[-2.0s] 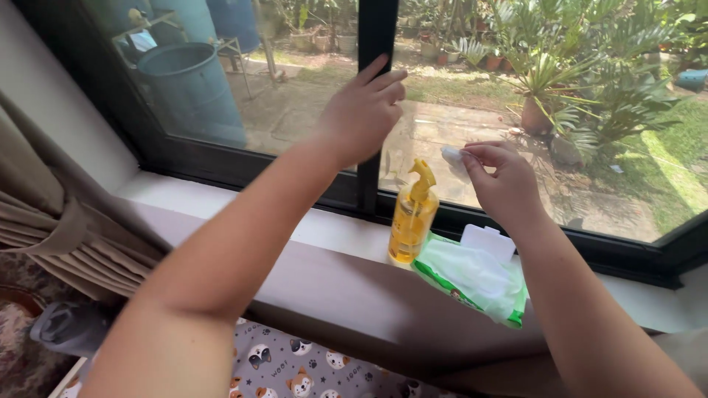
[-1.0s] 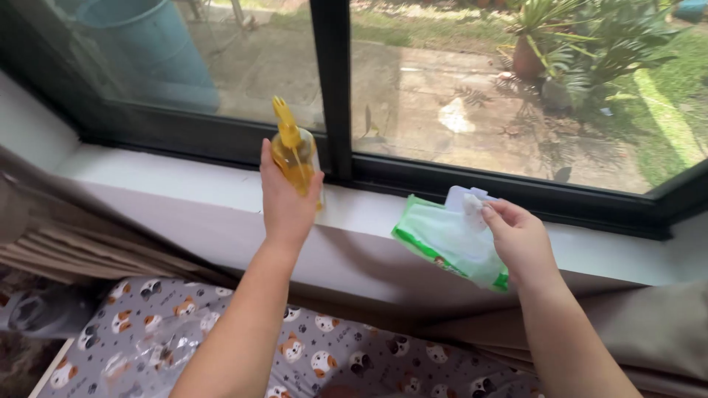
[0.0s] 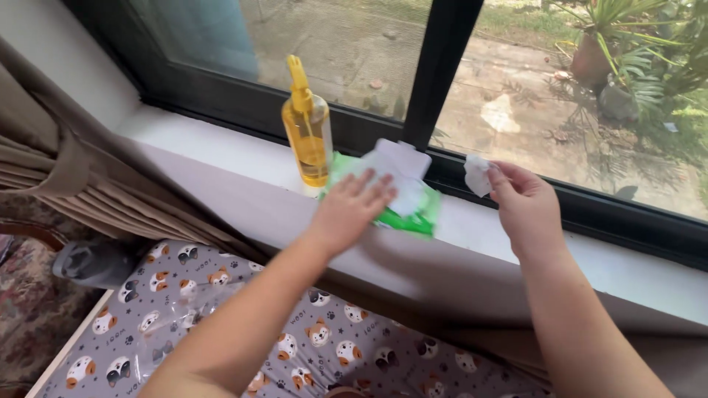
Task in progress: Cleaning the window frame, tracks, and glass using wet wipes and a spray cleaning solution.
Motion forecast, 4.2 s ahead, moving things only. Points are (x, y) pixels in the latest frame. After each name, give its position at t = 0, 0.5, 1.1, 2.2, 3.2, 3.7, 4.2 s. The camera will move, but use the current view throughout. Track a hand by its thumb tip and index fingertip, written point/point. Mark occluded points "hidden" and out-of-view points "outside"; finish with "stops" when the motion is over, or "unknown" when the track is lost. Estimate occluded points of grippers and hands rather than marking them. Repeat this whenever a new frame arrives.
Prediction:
green wet wipes pack: (382, 199) (373, 192) (337, 185) stops
small crumpled wet wipe: (478, 175) (481, 174) (421, 170) (445, 182) (561, 217) (620, 236) (702, 259)
large white wet wipe: (387, 190) (375, 179) (344, 175) stops
left hand: (373, 207)/(393, 194) (415, 224)/(417, 182) (401, 210)/(398, 197) (416, 195)/(423, 181) (495, 213)/(507, 201) (499, 208)/(494, 213) (498, 207)/(491, 211)
right hand: (490, 170)/(491, 161) (493, 173)/(492, 164) (421, 179)/(420, 176) (449, 189)/(448, 187) (571, 227)/(563, 219) (633, 249)/(620, 240) outside/(704, 266)

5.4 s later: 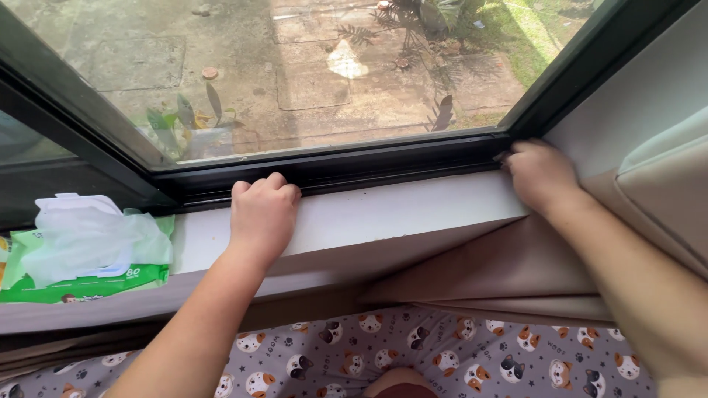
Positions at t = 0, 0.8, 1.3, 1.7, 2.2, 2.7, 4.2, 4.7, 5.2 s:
small crumpled wet wipe: (502, 158) (397, 172) (399, 173) (409, 168) (386, 186) (380, 190) (367, 193) (356, 203) (357, 260)
left hand: (296, 196)/(289, 201) (286, 198)/(289, 205) (309, 201)/(310, 194) (310, 200)/(313, 190) (363, 191)/(377, 173) (375, 192)/(373, 172) (289, 198)/(301, 183) (283, 222)/(296, 208) (315, 272)/(322, 252)
right hand: (507, 161)/(512, 171) (406, 176)/(405, 179) (413, 176)/(407, 176) (410, 170)/(407, 163) (390, 181)/(387, 178) (392, 191)/(391, 186) (378, 191)/(373, 191) (368, 201)/(369, 208) (367, 246)/(367, 232)

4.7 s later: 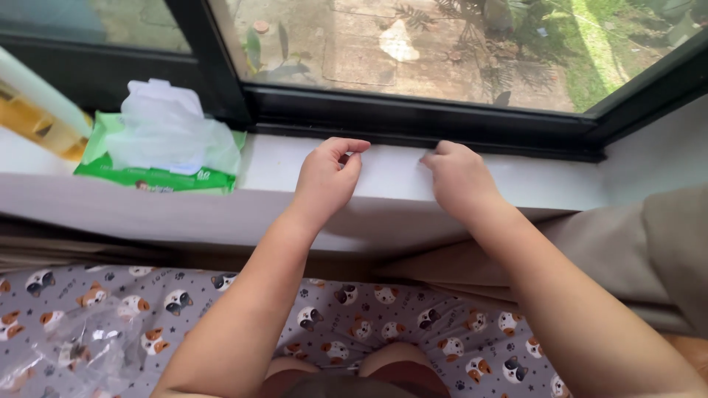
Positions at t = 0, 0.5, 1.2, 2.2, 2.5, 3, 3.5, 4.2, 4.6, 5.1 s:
small crumpled wet wipe: (426, 159) (425, 210) (315, 267) (27, 377) (27, 377) hidden hidden hidden hidden hidden
large white wet wipe: (169, 139) (169, 139) (169, 139) (169, 139) (166, 131) (258, 185) (372, 176) (352, 224) (380, 208) (410, 183)
left hand: (353, 161)/(367, 151) (376, 215)/(386, 197) (316, 258)/(319, 247) (94, 265)/(87, 251) (147, 171)/(117, 150) (218, 152)/(237, 156) (302, 94)/(316, 109) (404, 182)/(410, 179) (427, 113)/(426, 112) (414, 187)/(425, 176)
right hand: (434, 163)/(431, 171) (431, 202)/(432, 189) (330, 268)/(331, 253) (185, 225)/(164, 211) (215, 138)/(224, 110) (280, 159)/(281, 153) (403, 191)/(387, 132) (363, 249)/(357, 204) (371, 221)/(357, 222) (424, 146)/(376, 161)

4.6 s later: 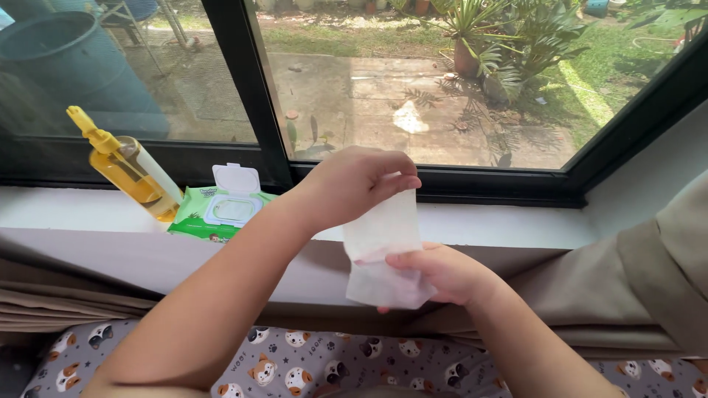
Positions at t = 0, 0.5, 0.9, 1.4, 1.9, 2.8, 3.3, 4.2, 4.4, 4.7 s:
yellow spray bottle: (133, 174) (133, 174) (133, 174) (133, 174) (156, 153) (350, 276) (430, 275) (489, 276) (453, 273) (410, 270)
large white wet wipe: (385, 249) (409, 230) (378, 223) (295, 192) (272, 138) (568, 236) (586, 252) (592, 246) (596, 232) (554, 210)
left hand: (411, 179)/(411, 179) (409, 232)/(417, 223) (362, 195)/(355, 188) (161, 159)/(25, 129) (179, 151)/(108, 83) (372, 240)/(357, 232) (470, 244)/(451, 233) (555, 258)/(532, 228) (509, 249)/(490, 225) (454, 249)/(444, 214)
right hand: (380, 261)/(370, 264) (420, 203)/(384, 216) (390, 197)/(370, 204) (303, 160)/(282, 167) (283, 119)/(260, 112) (603, 233)/(582, 210) (619, 249)/(607, 230) (631, 226)/(635, 246) (614, 225)/(612, 221) (519, 214)/(544, 205)

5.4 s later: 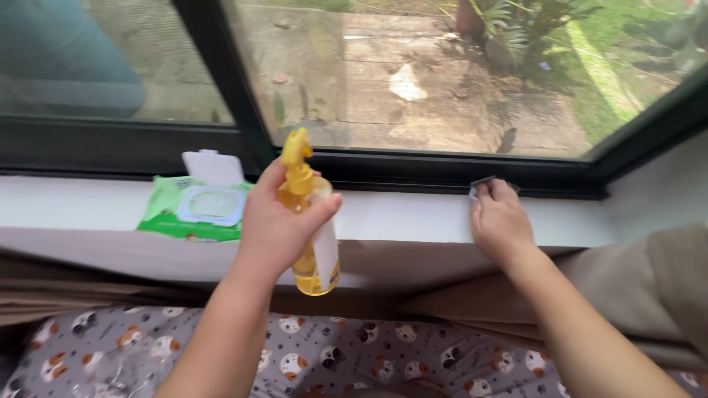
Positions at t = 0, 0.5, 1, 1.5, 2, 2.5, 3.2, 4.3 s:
yellow spray bottle: (310, 227) (261, 200) (256, 192) (233, 183) stops
large white wet wipe: (490, 188) (305, 184) (304, 185) (350, 183) (474, 192) (589, 206) (434, 199) (408, 245)
left hand: (337, 201)/(308, 162) (288, 170)/(239, 133) (277, 175)/(223, 140) (274, 182)/(162, 135) (396, 225)/(368, 183) (424, 230)/(417, 188) (354, 225)/(342, 193) (367, 220)/(381, 224)
right hand: (473, 203)/(478, 185) (314, 209)/(309, 214) (314, 213)/(315, 202) (364, 214)/(348, 190) (476, 226)/(467, 200) (559, 216)/(567, 223) (402, 221)/(425, 199) (437, 235)/(404, 224)

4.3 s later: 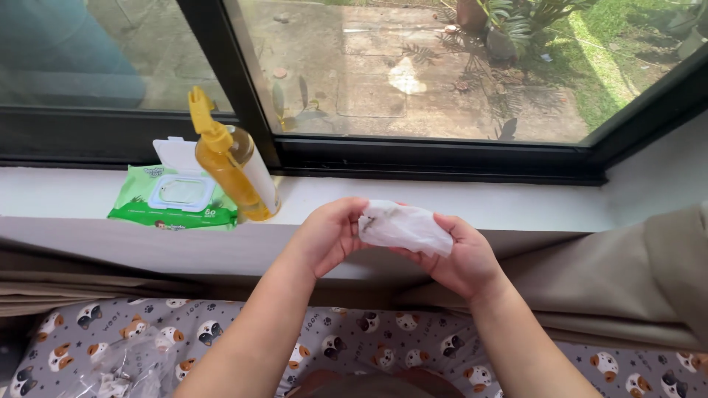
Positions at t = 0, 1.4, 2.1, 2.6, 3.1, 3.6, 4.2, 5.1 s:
large white wet wipe: (405, 228) (468, 213) (525, 190) (424, 188) (589, 200) (604, 209) (589, 213) (370, 196)
left hand: (365, 203)/(379, 207) (473, 255)/(475, 234) (314, 193)/(320, 183) (314, 198)/(320, 188) (320, 202)/(324, 194) (317, 202)/(320, 191) (348, 201)/(356, 182) (282, 213)/(309, 223)
right hand: (434, 217)/(402, 207) (477, 202)/(461, 215) (503, 200)/(504, 204) (418, 209)/(413, 205) (539, 203)/(580, 198) (534, 233)/(589, 211) (524, 222)/(571, 213) (351, 267)/(357, 209)

